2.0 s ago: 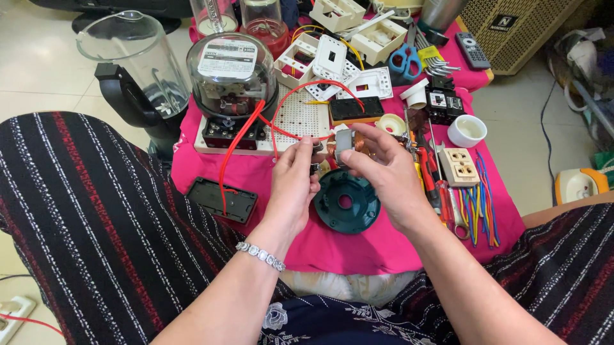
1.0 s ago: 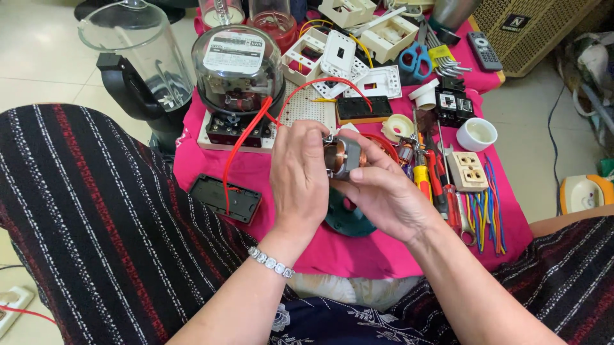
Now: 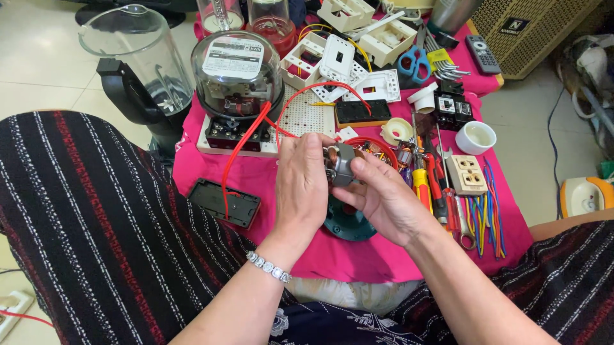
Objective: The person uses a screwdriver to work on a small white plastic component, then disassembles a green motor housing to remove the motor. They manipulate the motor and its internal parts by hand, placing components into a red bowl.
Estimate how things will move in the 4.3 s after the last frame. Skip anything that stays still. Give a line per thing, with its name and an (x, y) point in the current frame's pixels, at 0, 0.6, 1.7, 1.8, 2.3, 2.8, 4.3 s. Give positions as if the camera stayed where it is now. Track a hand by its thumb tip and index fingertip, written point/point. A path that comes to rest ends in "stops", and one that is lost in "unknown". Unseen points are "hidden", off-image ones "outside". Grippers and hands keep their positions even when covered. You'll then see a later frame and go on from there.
grey motor stator with copper coils: (341, 164) (340, 173) (329, 169) (326, 168) (310, 161) (306, 159) (321, 162)
motor rotor with metal end bracket: (405, 156) (405, 156) (405, 156) (405, 156) (405, 156) (403, 156) (347, 146)
left hand: (312, 137)/(337, 143) (315, 138)/(332, 160) (314, 134)/(331, 158) (315, 132)/(330, 153) (290, 139)/(310, 144) (286, 128)/(305, 152) (303, 137)/(324, 145)
right hand: (354, 159)/(339, 149) (351, 149)/(341, 165) (326, 173)/(340, 154) (324, 174)/(338, 152) (447, 149)/(452, 150) (400, 146)/(405, 144) (363, 150)/(356, 119)

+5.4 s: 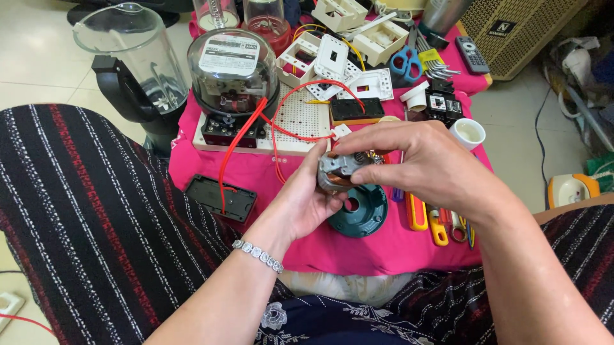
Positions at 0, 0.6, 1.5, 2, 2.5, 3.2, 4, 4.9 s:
grey motor stator with copper coils: (334, 176) (328, 173) (319, 169) (324, 178) (333, 179) (325, 178) (343, 175) (323, 168)
motor rotor with metal end bracket: (345, 163) (338, 158) (328, 157) (327, 165) (334, 166) (326, 168) (362, 164) (343, 159)
left hand: (322, 141)/(347, 164) (314, 139)/(340, 154) (304, 139)/(328, 152) (310, 145)/(333, 159) (325, 145)/(342, 164) (312, 146)/(332, 156) (320, 144)/(337, 160) (294, 144)/(323, 163)
right hand: (358, 184)/(338, 153) (342, 179)/(329, 145) (330, 172)/(333, 145) (344, 172)/(339, 159) (348, 171)/(343, 159) (340, 171)/(335, 156) (332, 191)/(339, 150) (318, 153)/(329, 147)

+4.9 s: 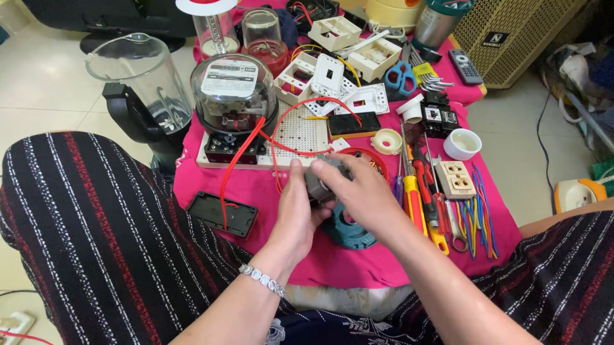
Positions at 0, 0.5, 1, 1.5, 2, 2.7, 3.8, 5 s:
grey motor stator with copper coils: (321, 180) (312, 176) (307, 176) (308, 177) (312, 171) (310, 170) (321, 169) (329, 175)
motor rotor with metal end bracket: (337, 172) (329, 175) (323, 174) (322, 174) (327, 170) (329, 169) (340, 168) (344, 170)
left hand: (292, 158)/(321, 175) (286, 151)/(312, 176) (286, 149)/(309, 167) (293, 149)/(309, 173) (292, 143)/(305, 157) (287, 143)/(307, 155) (297, 147)/(317, 149) (320, 151)/(324, 159)
right hand: (314, 166)/(326, 160) (336, 170)/(337, 161) (330, 178)/(333, 168) (331, 177)/(332, 169) (336, 166)/(333, 162) (338, 167)/(339, 158) (348, 163)/(343, 158) (335, 167)/(331, 155)

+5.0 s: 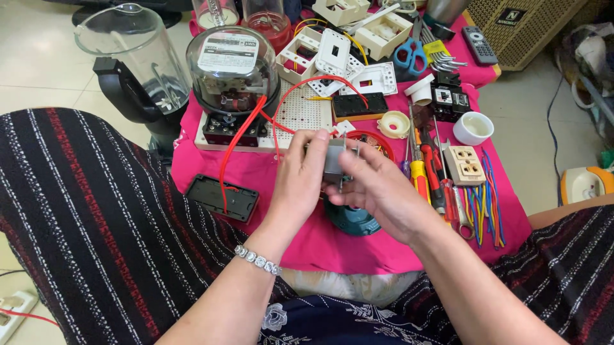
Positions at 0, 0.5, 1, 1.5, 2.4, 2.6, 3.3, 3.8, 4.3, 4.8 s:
grey motor stator with copper coils: (333, 160) (344, 155) (338, 157) (338, 159) (343, 155) (343, 163) (321, 159) (318, 158) stops
motor rotor with metal end bracket: (349, 155) (366, 151) (362, 153) (362, 156) (361, 160) (358, 161) (331, 152) (326, 151) stops
left hand: (324, 134)/(328, 143) (306, 130)/(330, 130) (305, 129)/(332, 134) (288, 121)/(334, 125) (338, 134)/(340, 129) (341, 144)/(332, 132) (310, 125)/(330, 124) (305, 124)/(324, 128) (301, 121)/(324, 130) (299, 121)/(324, 132)
right hand: (340, 151)/(335, 139) (348, 152)/(342, 140) (339, 157)/(340, 142) (337, 157)/(340, 142) (336, 168)/(345, 139) (330, 177)/(342, 138) (334, 161)/(339, 134) (326, 165)/(334, 134) stops

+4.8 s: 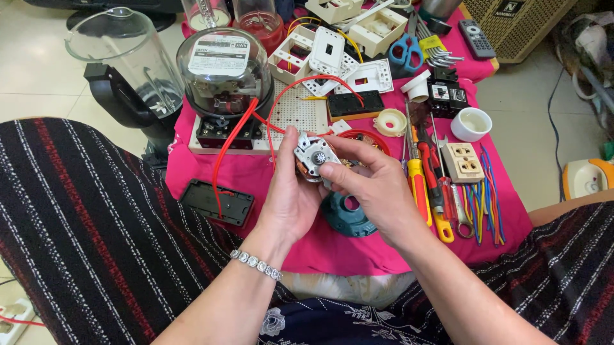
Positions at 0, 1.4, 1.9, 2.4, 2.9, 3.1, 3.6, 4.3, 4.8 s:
grey motor stator with copper coils: (310, 163) (311, 166) (323, 160) (335, 147) (332, 146) (331, 147) (328, 142) (331, 145) (341, 154)
motor rotor with metal end bracket: (318, 156) (316, 162) (328, 158) (339, 141) (337, 142) (336, 143) (332, 137) (335, 140) (345, 150)
left hand: (290, 123)/(317, 134) (298, 122)/(320, 120) (299, 117)/(334, 125) (343, 142)/(344, 126) (349, 162)/(334, 133) (349, 159)/(328, 133) (343, 148)/(324, 116) (347, 154)/(331, 121) (358, 161)/(343, 129)
right hand: (320, 170)/(328, 140) (328, 155)/(326, 152) (336, 155)/(332, 166) (349, 141)/(342, 138) (347, 137)/(336, 139) (350, 134)/(338, 133) (345, 140)/(341, 127) (355, 139)/(346, 133) (368, 133)/(355, 126)

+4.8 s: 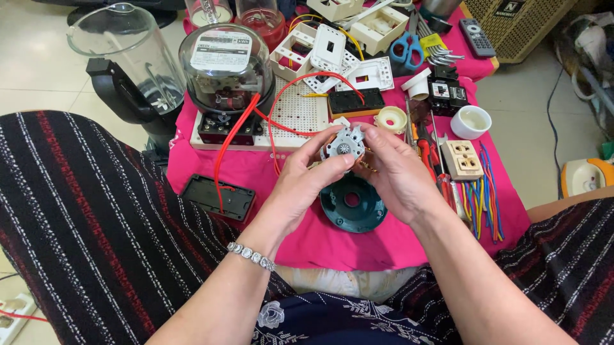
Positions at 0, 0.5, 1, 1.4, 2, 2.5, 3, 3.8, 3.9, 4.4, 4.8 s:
grey motor stator with copper coils: (341, 150) (341, 152) (292, 143) (289, 144) (293, 145) (300, 150) (305, 149) (312, 150) stops
motor rotor with metal end bracket: (344, 147) (345, 147) (285, 127) (281, 128) (286, 128) (294, 132) (298, 132) (306, 133) stops
round dark green motor housing: (352, 200) (352, 200) (352, 197) (365, 172) (409, 114) stops
red bowl of screws and small parts: (363, 159) (363, 159) (363, 159) (363, 159) (363, 159) (353, 152) (360, 172) stops
left hand: (357, 157)/(343, 125) (355, 160)/(342, 131) (294, 127)/(284, 135) (289, 125)/(280, 136) (287, 133)/(289, 137) (302, 131)/(291, 142) (306, 133)/(296, 141) (314, 135)/(302, 143) stops
right hand: (367, 129)/(355, 122) (364, 128)/(354, 123) (364, 171)/(373, 167) (386, 162)/(385, 152) (441, 104)/(462, 100) (363, 178)/(359, 171) (394, 183)/(382, 181) (365, 177)/(363, 179) (366, 176)/(364, 178) (365, 174)/(364, 177) (360, 169)/(363, 174)

